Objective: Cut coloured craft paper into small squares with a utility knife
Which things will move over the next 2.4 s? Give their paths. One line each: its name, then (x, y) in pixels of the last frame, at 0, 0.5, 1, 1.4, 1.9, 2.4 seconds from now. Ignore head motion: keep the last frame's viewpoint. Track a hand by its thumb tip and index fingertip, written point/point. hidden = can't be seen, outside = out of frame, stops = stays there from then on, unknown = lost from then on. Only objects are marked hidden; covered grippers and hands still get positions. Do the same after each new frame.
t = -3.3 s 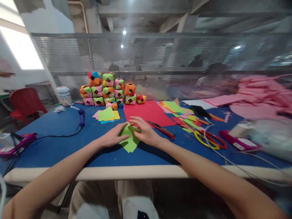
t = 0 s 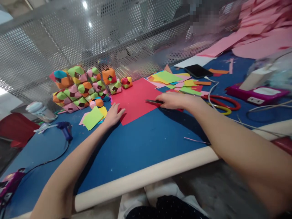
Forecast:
red and black utility knife: (159, 103) (162, 97) (169, 99) (174, 100) stops
red paper sheet: (136, 100) (135, 102) (128, 118) (149, 147) (143, 128) (143, 132)
left hand: (124, 110)/(120, 105) (115, 99)/(113, 97) (97, 117)/(97, 114) (111, 124)/(111, 118) (114, 126)/(112, 116) (107, 128)/(111, 119)
right hand: (160, 106)/(158, 106) (161, 99)/(159, 99) (149, 90)/(148, 83) (118, 120)/(115, 114) (123, 106)/(121, 107) (135, 123)/(130, 128)

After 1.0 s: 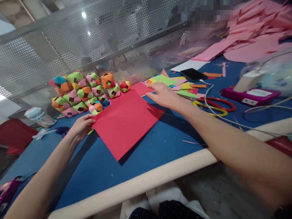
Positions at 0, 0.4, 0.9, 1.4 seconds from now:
red paper sheet: (128, 122) (144, 149) (135, 129) (134, 132)
left hand: (97, 121)/(97, 118) (111, 128)/(111, 122) (114, 130)/(112, 120) (107, 132)/(111, 123)
right hand: (148, 93)/(146, 87) (118, 124)/(115, 118) (122, 110)/(121, 111) (135, 127)/(130, 131)

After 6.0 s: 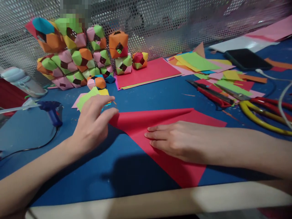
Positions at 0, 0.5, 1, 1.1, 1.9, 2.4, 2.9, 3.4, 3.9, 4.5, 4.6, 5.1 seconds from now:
red paper sheet: (171, 149) (173, 147) (169, 150) (169, 148) (169, 145) (169, 144) (166, 142) (164, 136) (165, 143) (167, 147) (164, 144) (167, 136)
left hand: (105, 116)/(118, 112) (122, 130)/(123, 128) (151, 155)/(136, 139) (154, 159)/(138, 141) (155, 158)/(138, 145) (153, 156)/(140, 143) (147, 149)/(138, 142) (146, 148)/(137, 143) (148, 151)/(137, 142) (141, 140)/(132, 117) (135, 135)/(127, 115) (118, 113)/(112, 106)

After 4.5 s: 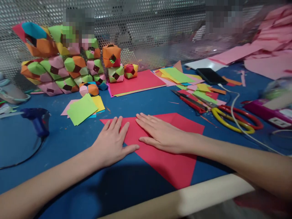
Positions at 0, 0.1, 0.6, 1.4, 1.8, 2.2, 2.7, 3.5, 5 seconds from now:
red paper sheet: (162, 152) (159, 149) (161, 141) (141, 125) (158, 150) (143, 135) (145, 135) (137, 124) (130, 115)
left hand: (137, 147)/(127, 124) (132, 142)/(122, 122) (114, 120)/(108, 112) (136, 151)/(140, 149) (146, 169)/(151, 166) (117, 121)/(120, 124) (130, 135)/(129, 113) (120, 120)/(115, 104) (118, 117)/(120, 114)
right hand: (140, 141)/(137, 120) (144, 139)/(144, 117) (169, 113)/(168, 115) (149, 150)/(147, 152) (147, 122)/(143, 112) (148, 126)/(140, 114) (147, 125)/(141, 113) (160, 108)/(152, 98) (153, 123)/(145, 124)

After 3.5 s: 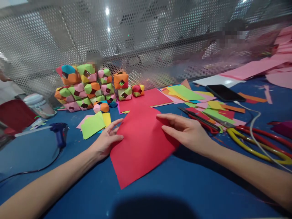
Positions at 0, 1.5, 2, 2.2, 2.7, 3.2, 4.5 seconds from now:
red paper sheet: (141, 141) (136, 132) (138, 131) (137, 127) (136, 123) (136, 125) (138, 126)
left hand: (126, 136)/(123, 120) (125, 133)/(127, 130) (124, 138)/(121, 140) (121, 130)/(120, 128) (121, 129)/(120, 127) unknown
right hand: (163, 126)/(156, 117) (158, 141)/(151, 142) (157, 135)/(155, 132) (158, 127)/(160, 129) (157, 121)/(160, 123) (157, 125)/(162, 129) (159, 127)/(161, 126)

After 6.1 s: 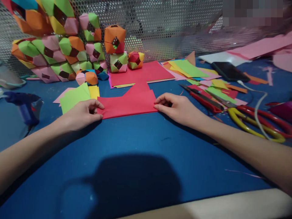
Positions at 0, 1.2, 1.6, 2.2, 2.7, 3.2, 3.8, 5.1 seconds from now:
left hand: (105, 116)/(103, 111) (104, 115)/(103, 109) (103, 117)/(120, 113) (106, 119)/(115, 118) (93, 132)/(103, 129) (128, 136)/(129, 121) (127, 130)/(117, 128) (117, 128)/(102, 126)
right hand: (155, 106)/(156, 106) (155, 106)/(154, 104) (154, 105)/(133, 108) (160, 109)/(142, 112) (177, 109)/(158, 114) (138, 129)/(127, 115) (131, 129)/(135, 120) (148, 120)/(154, 118)

